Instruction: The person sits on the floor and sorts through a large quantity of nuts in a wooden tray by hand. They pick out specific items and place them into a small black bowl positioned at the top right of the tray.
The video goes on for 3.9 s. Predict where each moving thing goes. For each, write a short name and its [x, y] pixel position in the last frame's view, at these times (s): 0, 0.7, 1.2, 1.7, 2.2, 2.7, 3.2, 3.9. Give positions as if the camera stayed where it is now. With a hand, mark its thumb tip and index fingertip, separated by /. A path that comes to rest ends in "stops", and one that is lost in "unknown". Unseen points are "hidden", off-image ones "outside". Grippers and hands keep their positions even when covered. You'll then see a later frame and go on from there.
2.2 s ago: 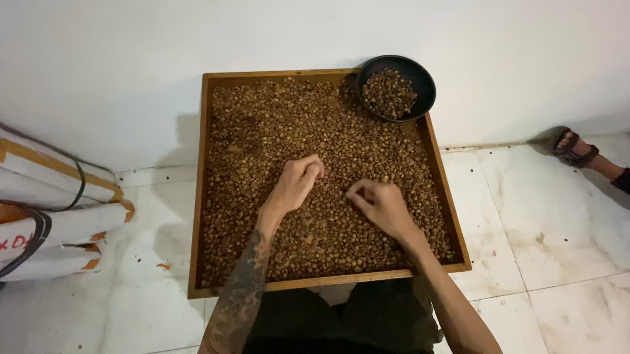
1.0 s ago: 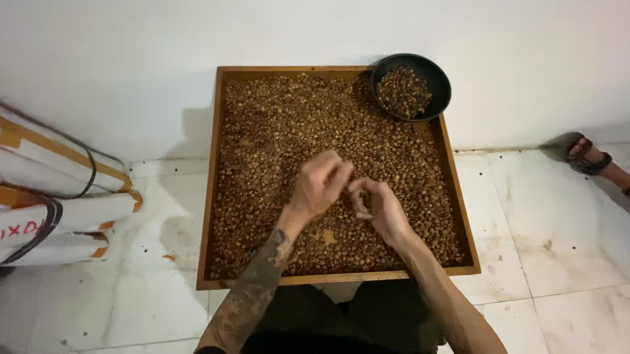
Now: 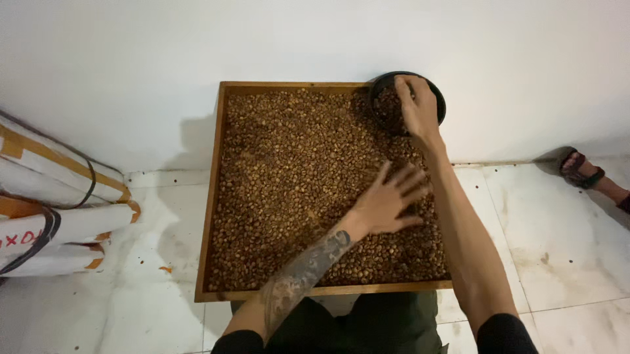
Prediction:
left hand: [426, 221]/[430, 187] [279, 158]/[271, 150] [282, 156]/[283, 152] [302, 164]/[296, 159] [307, 159]/[305, 155] [279, 145]/[288, 160] [309, 164]/[309, 162] [281, 151]/[293, 168]
right hand: [398, 77]/[397, 77] [392, 153]/[372, 147] [351, 190]/[351, 185] [370, 162]/[365, 165] [349, 146]/[344, 148] [339, 140]/[334, 146] [320, 173]/[321, 172] [322, 190]/[322, 187]

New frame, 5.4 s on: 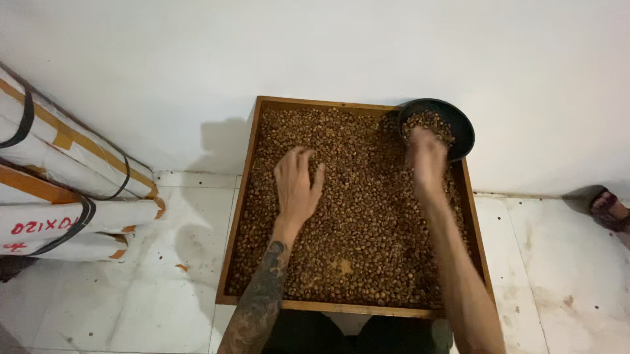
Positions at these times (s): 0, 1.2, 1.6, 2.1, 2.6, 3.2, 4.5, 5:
loose brown nuts: [354, 206] [357, 207] [357, 209] [360, 208] [358, 210] [363, 213] [354, 217] [354, 219]
left hand: [322, 165]/[315, 154] [301, 154]/[296, 151] [354, 190]/[356, 171] [288, 155]/[298, 145] [323, 178]/[325, 171] [344, 176]/[342, 172] [345, 206]/[349, 211] [357, 186]/[351, 191]
right hand: [414, 128]/[421, 159] [326, 202]/[331, 186] [364, 159]/[378, 137] [311, 245]/[310, 213] [379, 206]/[383, 181] [407, 229]/[414, 208] [383, 210]/[379, 210] [389, 194]/[391, 190]

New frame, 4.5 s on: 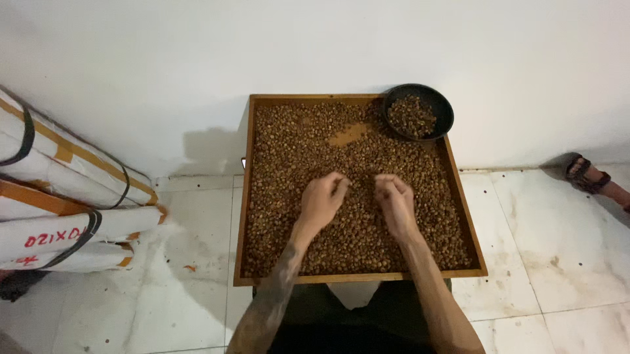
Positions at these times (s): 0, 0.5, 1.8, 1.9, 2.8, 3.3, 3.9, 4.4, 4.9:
left hand: [345, 181]/[349, 186] [354, 164]/[348, 171] [359, 168]/[358, 165] [361, 170]/[358, 165] [351, 168]/[349, 163] [348, 162]/[345, 160] [346, 162]/[343, 165] [337, 154]/[331, 158] [335, 155]/[337, 159]
right hand: [380, 182]/[376, 182] [383, 169]/[384, 166] [448, 172]/[454, 174] [448, 171]/[454, 175] [450, 173]/[456, 177] [449, 170]/[455, 175] [446, 162]/[456, 160] [355, 154]/[358, 154] [368, 152]/[363, 158]

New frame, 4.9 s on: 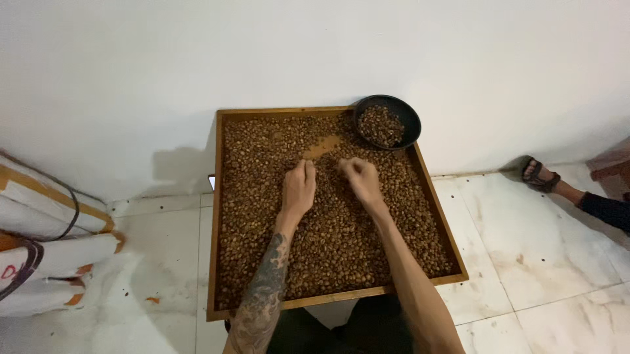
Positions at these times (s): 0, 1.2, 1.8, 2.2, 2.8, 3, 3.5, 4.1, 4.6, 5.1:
loose brown nuts: [328, 209] [324, 210] [321, 205] [324, 205] [321, 202] [321, 202] [327, 201] [331, 199] stops
left hand: [309, 167]/[311, 171] [362, 181]/[361, 182] [360, 175]/[355, 179] [351, 172]/[345, 181] [336, 164]/[324, 167] [325, 153]/[313, 158] [293, 153]/[301, 168] [300, 162]/[298, 167] [304, 149]/[306, 165] [304, 156]/[302, 164]
right hand: [343, 162]/[338, 169] [366, 197]/[369, 193] [390, 178]/[377, 179] [370, 177]/[370, 179] [349, 172]/[354, 168] [341, 177]/[340, 175] [327, 165]/[324, 170] [316, 171]/[312, 169] [344, 149]/[337, 155] [344, 147]/[336, 153]

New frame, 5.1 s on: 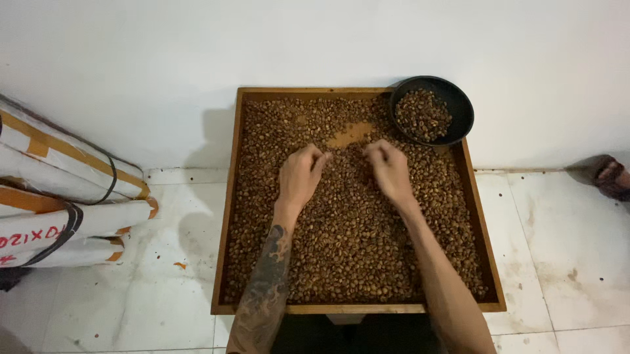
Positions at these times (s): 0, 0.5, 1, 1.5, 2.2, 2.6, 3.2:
left hand: [324, 155]/[321, 164] [340, 148]/[352, 157] [324, 153]/[316, 141] [314, 165]/[304, 152] [320, 227]/[298, 194] [291, 163]/[278, 158] [276, 155]/[266, 150]
right hand: [373, 147]/[363, 153] [368, 139]/[355, 166] [416, 84]/[411, 101] [371, 257]/[380, 193] [346, 186]/[345, 156] [466, 161]/[476, 158] [463, 161]/[469, 156]

